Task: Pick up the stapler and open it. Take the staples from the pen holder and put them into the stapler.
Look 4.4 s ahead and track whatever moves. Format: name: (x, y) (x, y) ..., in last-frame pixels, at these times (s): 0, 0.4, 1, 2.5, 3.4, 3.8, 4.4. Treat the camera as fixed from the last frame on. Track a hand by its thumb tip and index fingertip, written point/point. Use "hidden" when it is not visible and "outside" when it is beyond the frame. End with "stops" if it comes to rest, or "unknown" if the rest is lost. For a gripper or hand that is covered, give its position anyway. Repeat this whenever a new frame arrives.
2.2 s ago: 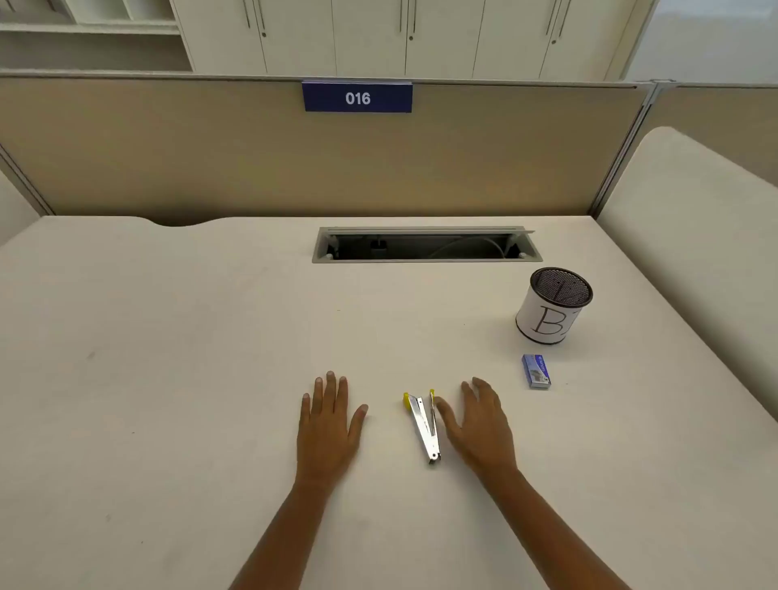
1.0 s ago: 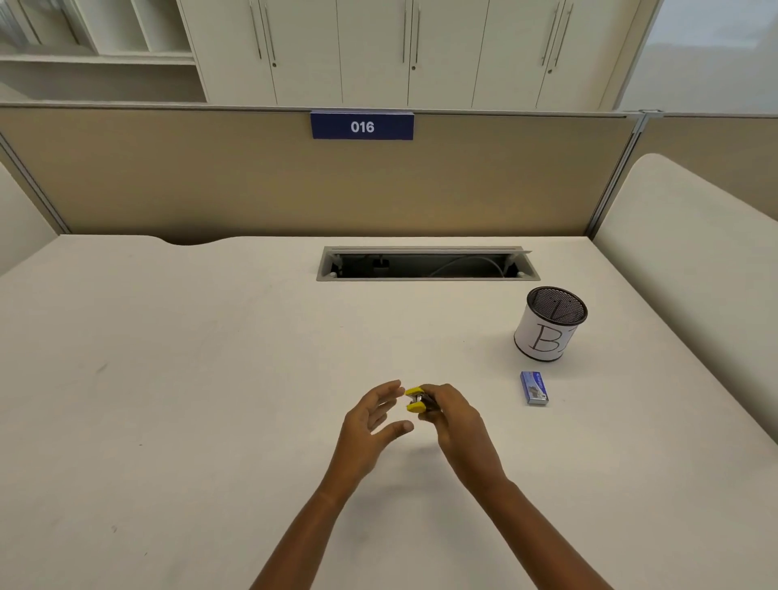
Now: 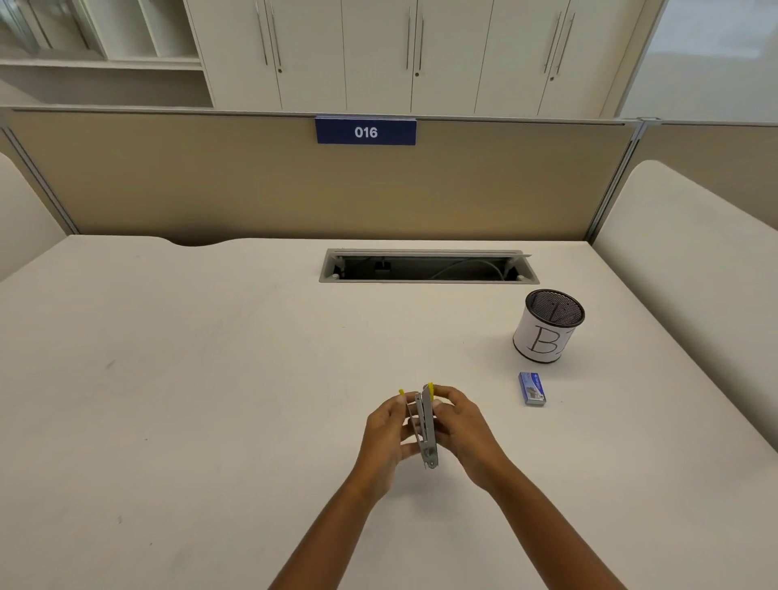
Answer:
metal stapler with yellow tips: (425, 426) (413, 430) (420, 418) (395, 428) (397, 435) stops
left hand: (402, 394)/(427, 395) (400, 394)/(427, 404) (396, 380)/(420, 399) (380, 356)/(403, 364) (389, 370)/(406, 381) stops
right hand: (432, 400)/(416, 388) (409, 404)/(404, 390) (415, 376)/(416, 374) (410, 376)/(388, 354) (399, 388)/(392, 374) (396, 398)/(392, 390) (397, 392)/(391, 380)

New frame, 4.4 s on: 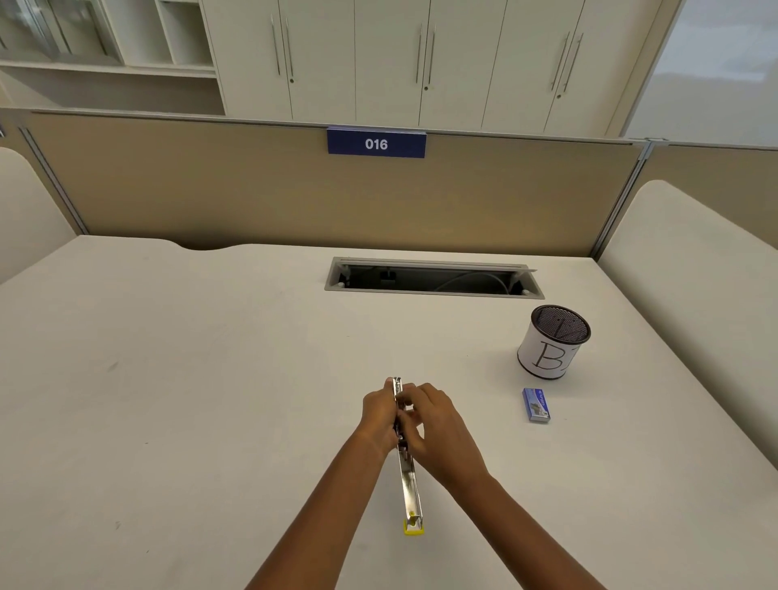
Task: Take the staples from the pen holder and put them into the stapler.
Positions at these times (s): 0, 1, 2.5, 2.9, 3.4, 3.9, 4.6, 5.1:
metal stapler with yellow tips: (404, 451) (414, 433) (422, 417) (438, 424) (443, 448) (444, 444) (437, 445) (425, 444)
left hand: (397, 381)/(414, 393) (378, 365)/(407, 365) (388, 396)/(420, 392) (406, 404)/(419, 403) (410, 414)/(418, 418) (404, 401)/(412, 406) (417, 400)/(414, 391) (411, 390)/(431, 394)
right hand: (401, 404)/(395, 391) (404, 425)/(403, 428) (431, 426)/(436, 425) (436, 428)/(449, 427) (426, 441)/(430, 445) (425, 434)/(429, 440) (421, 428)/(420, 439) (416, 425)/(407, 430)

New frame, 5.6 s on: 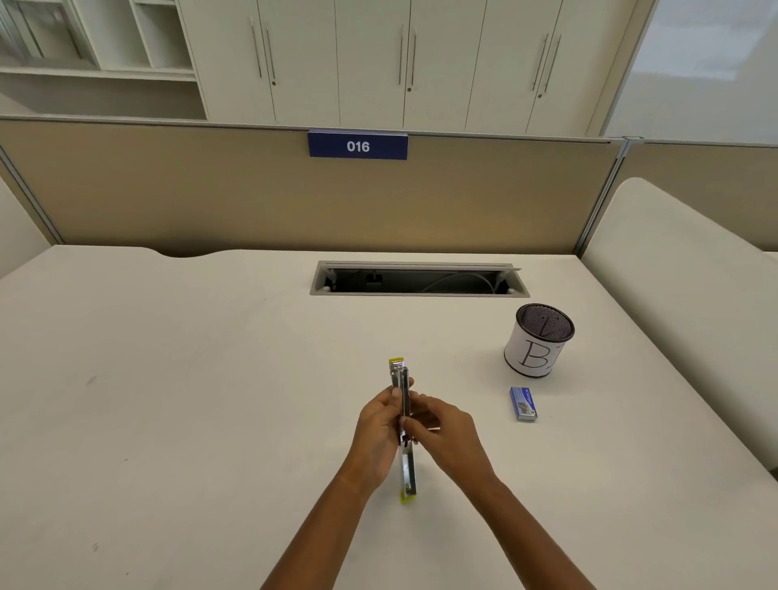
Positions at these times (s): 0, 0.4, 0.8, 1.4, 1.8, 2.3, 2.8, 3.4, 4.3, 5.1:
metal stapler with yellow tips: (405, 431) (403, 437) (407, 450) (394, 461) (396, 459) (394, 460) (395, 460) (393, 465) (419, 449) (437, 420)
left hand: (398, 391)/(418, 388) (395, 387)/(415, 383) (403, 393)/(426, 404) (409, 400)/(432, 415) (410, 400)/(432, 410) (411, 401)/(433, 420) (406, 402)/(427, 418) (408, 409)/(431, 421) (389, 404)/(405, 392) (367, 421)/(373, 409)
right hand: (405, 418)/(403, 407) (412, 382)/(401, 375) (413, 386)/(404, 370) (424, 410)/(418, 404) (428, 423)/(413, 412) (450, 416)/(427, 402) (439, 437)/(420, 411) (422, 419)/(406, 411) (407, 435)/(401, 445) (449, 432)/(451, 430)

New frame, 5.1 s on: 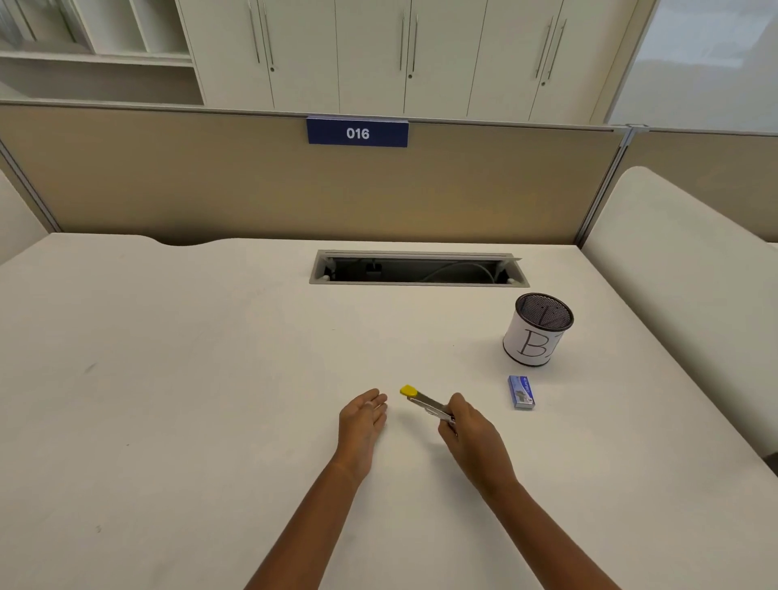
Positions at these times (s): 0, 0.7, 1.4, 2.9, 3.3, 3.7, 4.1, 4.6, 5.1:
metal stapler with yellow tips: (435, 408) (443, 434) (439, 439) (437, 443) (437, 442) (438, 432) (447, 431) (432, 426) (412, 434)
left hand: (366, 408)/(372, 396) (400, 400)/(398, 382) (393, 391)/(390, 373) (402, 394)/(403, 381) (400, 393)/(401, 387) (401, 391)/(404, 393) (396, 406)/(397, 411) (423, 411)/(429, 412) (416, 408)/(419, 411)
right hand: (447, 419)/(449, 417) (421, 427)/(432, 436) (416, 421)/(420, 426) (419, 420)/(421, 422) (418, 421)/(424, 427) (422, 420)/(421, 422) (432, 425)/(431, 428) (418, 420)/(417, 433) (415, 410)/(416, 401)

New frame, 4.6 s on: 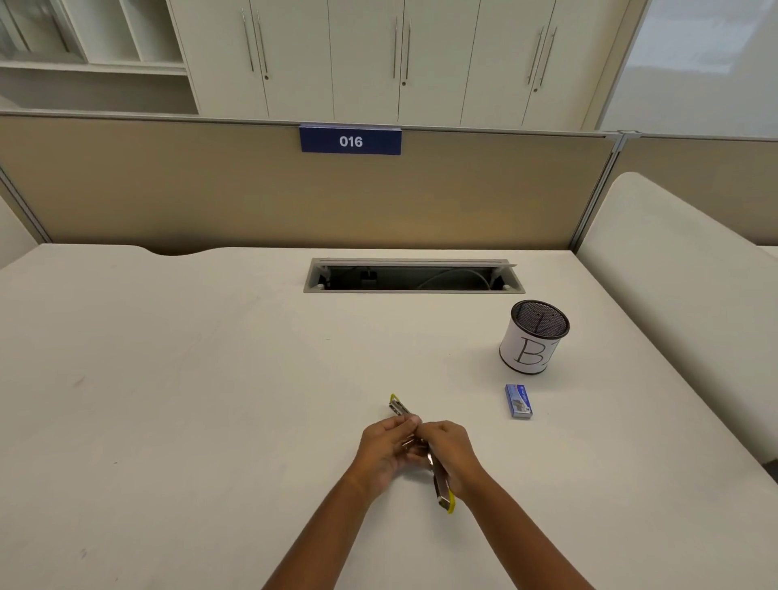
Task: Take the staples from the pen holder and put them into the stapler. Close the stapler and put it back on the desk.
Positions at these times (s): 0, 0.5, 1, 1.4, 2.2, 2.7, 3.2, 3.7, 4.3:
metal stapler with yellow tips: (425, 449) (405, 456) (409, 454) (411, 460) (408, 446) (405, 444) (399, 500) stops
small blue staple box: (518, 401) (518, 401) (518, 401) (518, 401) (518, 401) (518, 401) (512, 397) (443, 394) (418, 389)
left hand: (419, 423)/(425, 424) (412, 420)/(415, 423) (405, 426)/(415, 425) (402, 427)/(383, 414) (395, 416)/(396, 418) (389, 411)/(394, 419) (394, 414)/(390, 409) (424, 382)/(436, 380) (401, 375)/(417, 381)
right hand: (414, 431)/(413, 446) (411, 422)/(412, 412) (421, 426)/(415, 428) (439, 414)/(434, 413) (561, 320)/(551, 316) (539, 366)/(530, 362) (507, 402)/(510, 387) (438, 397)/(446, 392) (418, 399)/(424, 381)

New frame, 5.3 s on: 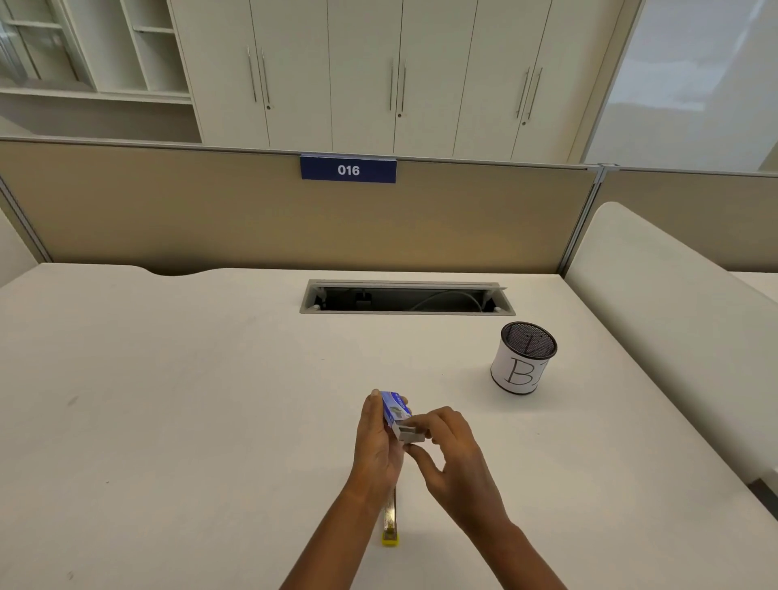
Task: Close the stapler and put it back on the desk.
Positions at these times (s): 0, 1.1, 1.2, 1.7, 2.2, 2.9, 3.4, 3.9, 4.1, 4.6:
small blue staple box: (397, 414) (396, 407) (396, 407) (397, 405) (397, 404) (403, 410) (412, 416) (420, 413) (432, 418) (498, 417)
strip of metal staples: hidden hidden hidden (430, 407) (401, 442) hidden hidden (449, 419) (448, 435) hidden
left hand: (371, 395)/(396, 394) (370, 393)/(394, 386) (369, 393)/(393, 387) (374, 390)/(392, 389) (378, 392)/(396, 384) (383, 398)/(402, 392) (400, 401)/(417, 396) (417, 406)/(430, 398) (426, 411)/(437, 405) (373, 404)/(387, 396)
right hand: (409, 448)/(404, 430) (415, 447)/(413, 442) (414, 445)/(413, 442) (426, 413)/(431, 395) (413, 432)/(398, 433) (413, 436)/(404, 429) (423, 422)/(414, 419) (447, 428)/(435, 411) (438, 422)/(425, 424) (496, 423)/(502, 431)

